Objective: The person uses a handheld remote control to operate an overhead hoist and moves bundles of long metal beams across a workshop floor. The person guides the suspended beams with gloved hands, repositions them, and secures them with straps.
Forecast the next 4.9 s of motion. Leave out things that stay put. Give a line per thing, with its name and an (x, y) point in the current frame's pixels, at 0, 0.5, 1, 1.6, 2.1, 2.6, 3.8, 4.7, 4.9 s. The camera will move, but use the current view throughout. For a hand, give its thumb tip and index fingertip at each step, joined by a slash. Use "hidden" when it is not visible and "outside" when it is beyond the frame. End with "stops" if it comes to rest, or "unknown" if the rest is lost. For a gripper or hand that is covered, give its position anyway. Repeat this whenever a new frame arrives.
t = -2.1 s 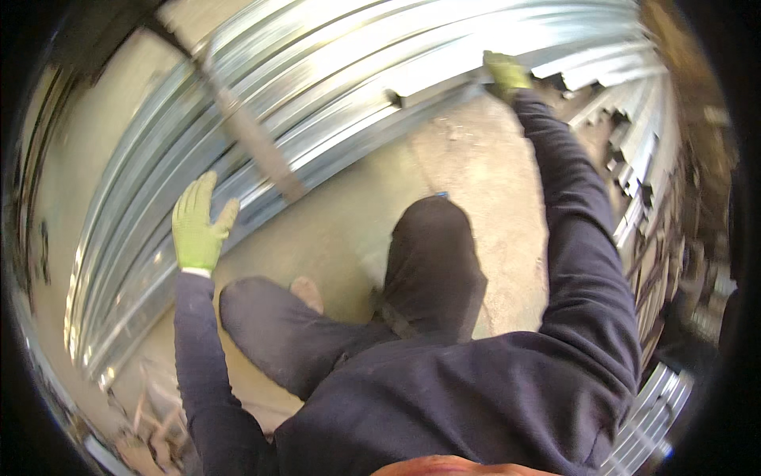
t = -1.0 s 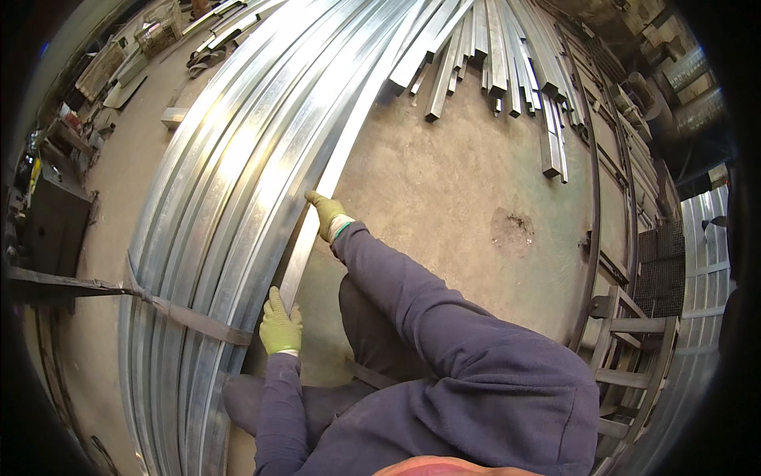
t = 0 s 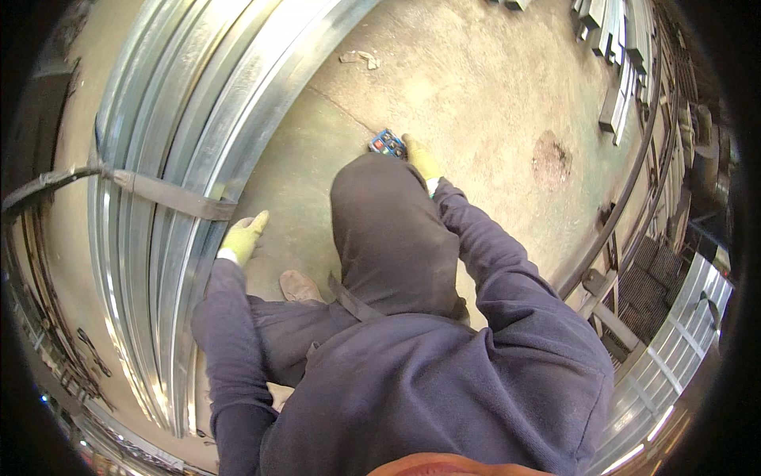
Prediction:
blue hoist remote control: (388, 145) (401, 141) (376, 145) (361, 153) (365, 155) (124, 282) (141, 170) (46, 361) (87, 397)
grey lifting strap: (125, 181) (125, 181) (125, 181) (125, 181) (125, 181) (125, 181) (155, 141) (126, 142) (132, 140)
left hand: (263, 215)/(257, 221) (243, 195)/(236, 198) (249, 191)/(242, 191) (251, 186)/(247, 196) (266, 174)/(260, 186) (271, 174)/(275, 178) (111, 106)/(111, 101) (119, 124)/(97, 118) (124, 124)/(99, 119)
right hand: (391, 159)/(407, 132) (389, 159)/(405, 138) (409, 110)/(383, 119) (406, 101)/(393, 108) (414, 102)/(401, 106) (302, 33)/(272, 43) (402, 104)/(363, 117) (307, 71)/(282, 84) (310, 62)/(277, 77)

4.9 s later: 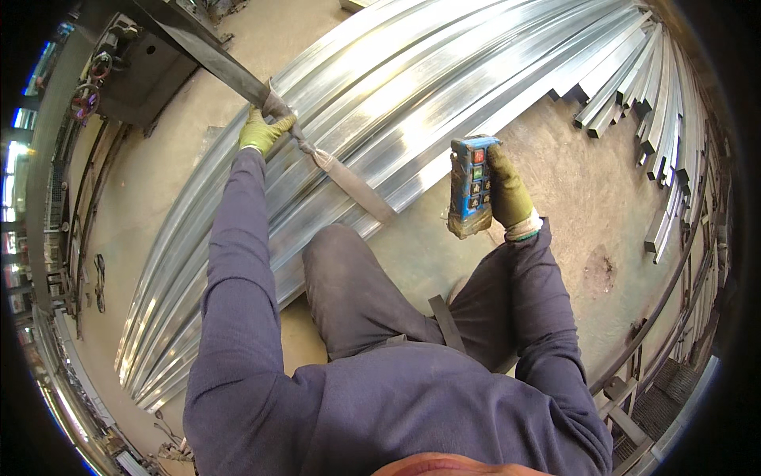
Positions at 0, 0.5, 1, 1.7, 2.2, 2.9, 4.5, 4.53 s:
blue hoist remote control: (472, 186) (487, 185) (488, 184) (496, 180) (497, 174) (488, 169) outside outside
bundle of long metal beams: (363, 125) (363, 125) (363, 125) (367, 127) (355, 107) (369, 99) (399, 109) (399, 109)
grey lifting strap: (295, 133) (291, 123) (285, 113) (291, 117) (273, 99) (271, 88) (309, 64) (309, 64)
left hand: (290, 117)/(264, 98) (280, 88)/(270, 89) (244, 48)/(247, 54) (294, 107)/(266, 81) (278, 94)/(263, 79) (275, 79)/(256, 67) outside outside
right hand: (495, 147)/(462, 147) (512, 147)/(475, 146) (514, 146)/(475, 144) (520, 145)/(488, 141) (523, 138)/(491, 137) (512, 134)/(480, 135) outside outside

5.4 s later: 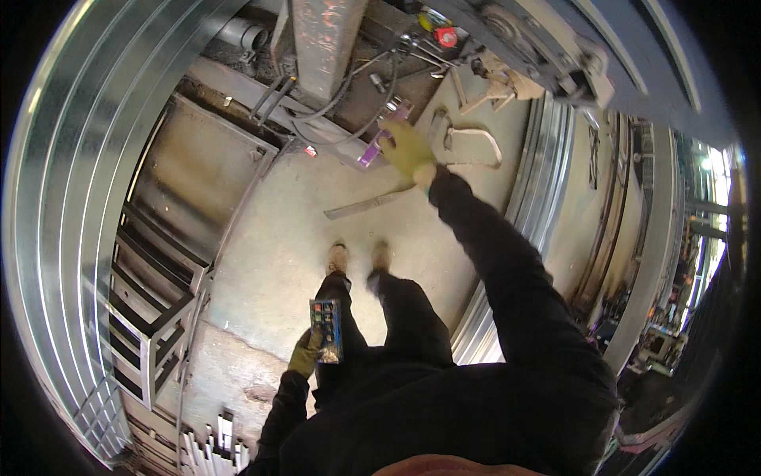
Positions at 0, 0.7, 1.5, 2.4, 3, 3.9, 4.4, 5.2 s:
blue hoist remote control: (326, 330) (392, 328) (399, 330) (450, 371) (413, 403) (350, 433) (366, 433) (373, 429)
short metal rod: hidden hidden (300, 205) (398, 436) (456, 445) (463, 415) (450, 412) (450, 409)
left hand: (319, 332)/(325, 329) (389, 331)/(396, 328) (392, 339)/(401, 325) (459, 378)/(448, 362) (423, 406)/(407, 396) (352, 432)/(348, 429) (370, 433)/(362, 428) (375, 428)/(369, 427)
right hand: (383, 139)/(383, 125) (375, 79)/(372, 72) (297, 218)/(281, 211) (387, 439)/(386, 436) (457, 456)/(455, 453) (467, 420)/(467, 417) (457, 417)/(455, 414) (469, 407)/(469, 404)

